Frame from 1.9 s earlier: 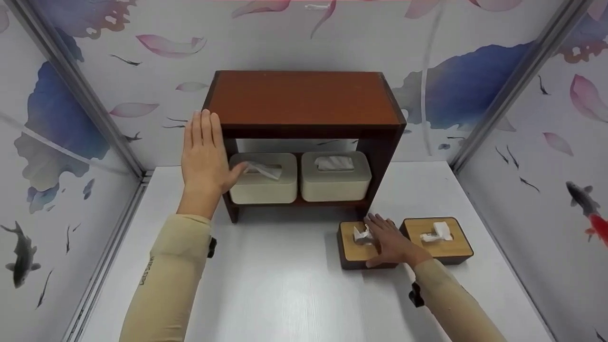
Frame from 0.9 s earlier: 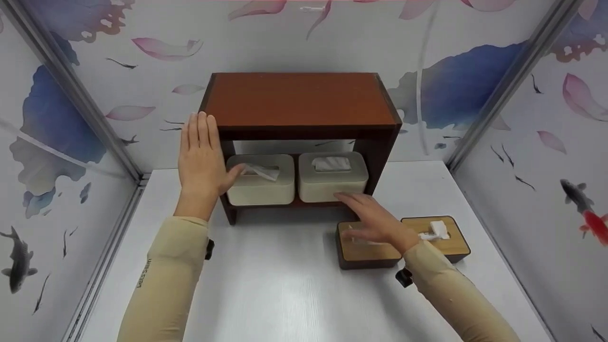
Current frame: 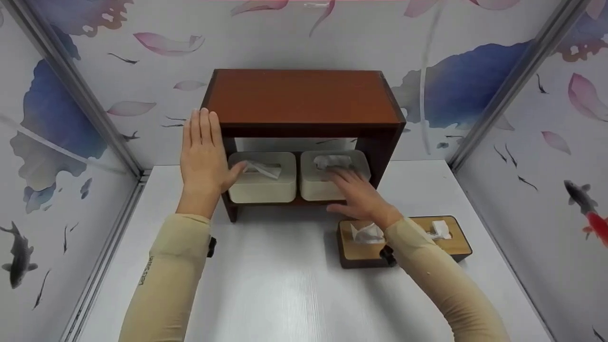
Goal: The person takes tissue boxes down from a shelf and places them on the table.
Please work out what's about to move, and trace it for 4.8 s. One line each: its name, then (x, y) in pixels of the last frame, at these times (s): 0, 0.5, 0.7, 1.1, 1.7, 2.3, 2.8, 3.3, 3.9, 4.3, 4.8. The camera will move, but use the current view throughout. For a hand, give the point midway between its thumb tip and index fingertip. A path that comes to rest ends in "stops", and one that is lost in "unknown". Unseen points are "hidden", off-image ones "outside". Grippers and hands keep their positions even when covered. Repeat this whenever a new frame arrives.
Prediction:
cream tissue box: (334, 175) (334, 175) (334, 175) (334, 175) (334, 174) (335, 175) (334, 176) (338, 185) (339, 195) (334, 204) (325, 216)
right hand: (328, 192) (327, 173) (325, 170) (321, 170) (322, 172) (321, 173) (321, 174) (324, 182) (326, 193) (320, 202) (311, 215)

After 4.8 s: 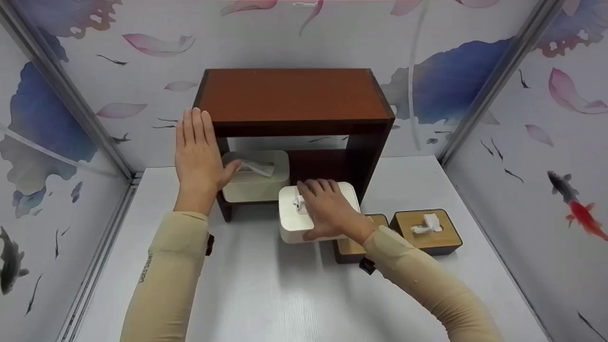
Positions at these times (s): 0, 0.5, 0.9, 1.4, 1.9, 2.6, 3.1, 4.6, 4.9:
cream tissue box: (319, 212) (309, 223) (301, 232) (297, 238) stops
right hand: (306, 211) (296, 223) (289, 231) (286, 235) (286, 236) (288, 237) (288, 238) (352, 170) (370, 163)

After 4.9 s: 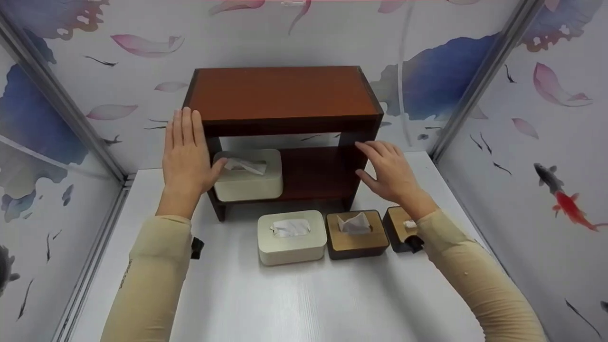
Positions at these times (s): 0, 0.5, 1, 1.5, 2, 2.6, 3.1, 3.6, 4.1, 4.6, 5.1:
left hand: (218, 137) (243, 170) (262, 185) (272, 184) (275, 176) (276, 170) (275, 169) (275, 172) (275, 174) (277, 177) (283, 179)
right hand: (361, 158) (382, 149) (386, 125) (377, 119) stops

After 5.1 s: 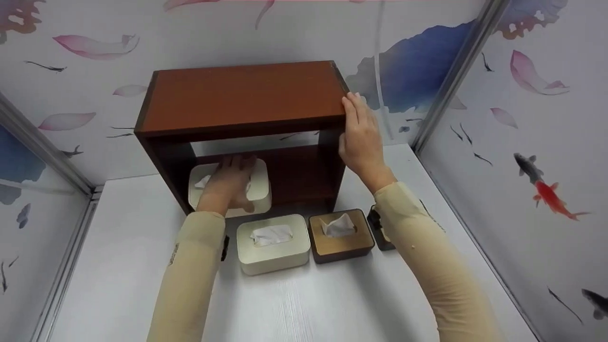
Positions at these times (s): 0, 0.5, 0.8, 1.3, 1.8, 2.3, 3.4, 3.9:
cream tissue box: (230, 188) (230, 195) (225, 205) (211, 222) (191, 234) (175, 247) (187, 257) (187, 257)
left hand: (260, 184) (262, 191) (258, 199) (245, 216) (227, 226) (212, 240) (216, 249) (215, 249)

